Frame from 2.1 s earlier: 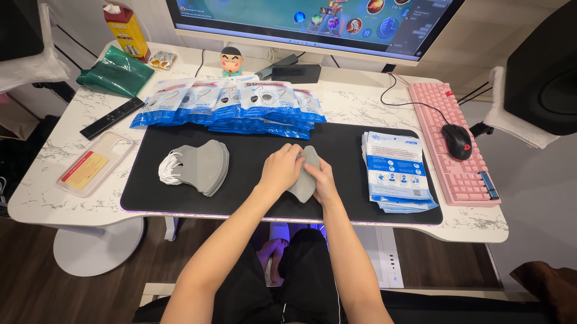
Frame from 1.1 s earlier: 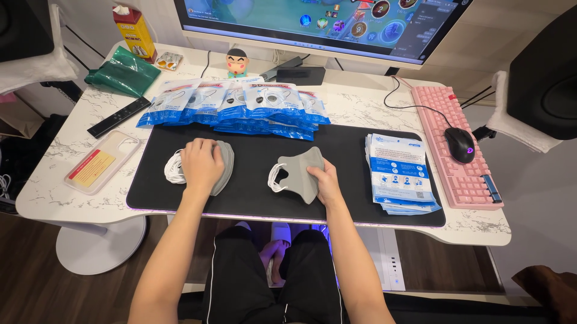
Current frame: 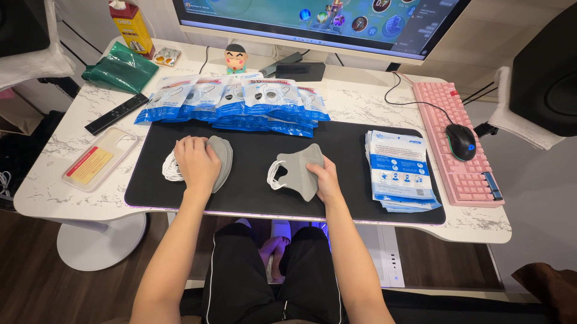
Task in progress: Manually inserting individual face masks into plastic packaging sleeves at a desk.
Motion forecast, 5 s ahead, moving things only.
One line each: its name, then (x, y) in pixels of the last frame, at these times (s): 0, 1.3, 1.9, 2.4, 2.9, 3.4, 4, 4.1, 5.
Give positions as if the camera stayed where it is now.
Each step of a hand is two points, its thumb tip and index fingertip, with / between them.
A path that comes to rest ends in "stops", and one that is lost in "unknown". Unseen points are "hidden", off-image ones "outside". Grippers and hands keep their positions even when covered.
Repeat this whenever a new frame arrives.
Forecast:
bunch of grey face masks: (298, 172) (308, 175) (304, 176) (301, 176) (295, 174) (295, 174) (304, 168) (282, 168) (295, 164)
blue and white plastic mask sleeve: (400, 168) (400, 168) (400, 168) (400, 168) (400, 168) (400, 168) (400, 168) (400, 168) (388, 179)
left hand: (207, 147)/(207, 143) (307, 153)/(306, 150) (307, 156)/(300, 150) (306, 154)/(300, 154) (294, 169)/(287, 165) (291, 167)/(285, 164) (312, 153)/(309, 145) (333, 154)/(332, 148) (367, 176)/(370, 176)
right hand: (306, 164)/(307, 158) (316, 154)/(308, 157) (304, 164)/(305, 160) (301, 164)/(303, 159) (299, 164)/(301, 161) (297, 164)/(299, 162) (301, 159)/(303, 159) stops

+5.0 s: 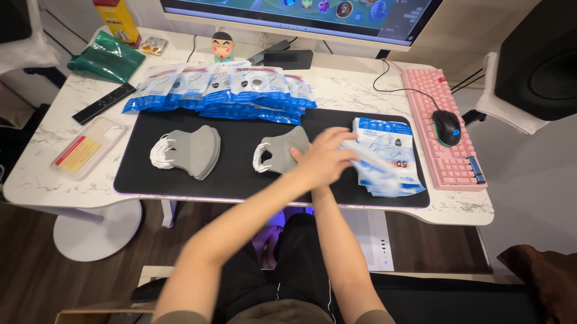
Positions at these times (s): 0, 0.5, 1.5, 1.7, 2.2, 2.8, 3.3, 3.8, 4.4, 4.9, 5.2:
bunch of grey face masks: (283, 151) (305, 125) (292, 167) (289, 176) (290, 153) (286, 169) (298, 169) (301, 175) (307, 171) hidden hidden
blue and white plastic mask sleeve: (371, 164) (289, 163) (287, 142) (281, 137) (252, 109) (273, 146) (265, 154) (272, 156) (277, 157) (283, 161) (289, 161)
left hand: (351, 160)/(354, 160) (285, 165)/(280, 147) (267, 159)/(272, 161) (250, 148)/(257, 151) (240, 138)/(245, 137) (268, 164)/(268, 161) (281, 174)/(290, 165) (279, 183)/(300, 156) (286, 179)/(295, 161) (295, 180)/(306, 165) (299, 186)/(309, 174)
right hand: (291, 146)/(303, 141) (290, 153)/(296, 151) (296, 154)/(294, 149) (294, 149)/(295, 145) (300, 150)/(300, 147) (287, 164)/(289, 158) (294, 164)/(301, 169) (292, 166)/(302, 172) (289, 164)/(303, 165) (299, 165)/(305, 167) (305, 163)/(311, 159)

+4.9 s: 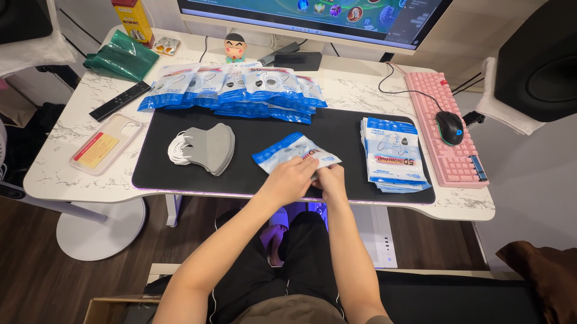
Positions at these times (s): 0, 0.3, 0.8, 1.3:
blue and white plastic mask sleeve: (296, 157) (301, 157) (310, 154) (293, 170)
left hand: (308, 175)/(318, 160) (311, 180)/(321, 169) (295, 157)/(303, 150) (283, 150)/(283, 149)
right hand: (310, 161)/(314, 163) (315, 159)/(320, 156) (328, 153)/(327, 143) (301, 158)/(306, 149)

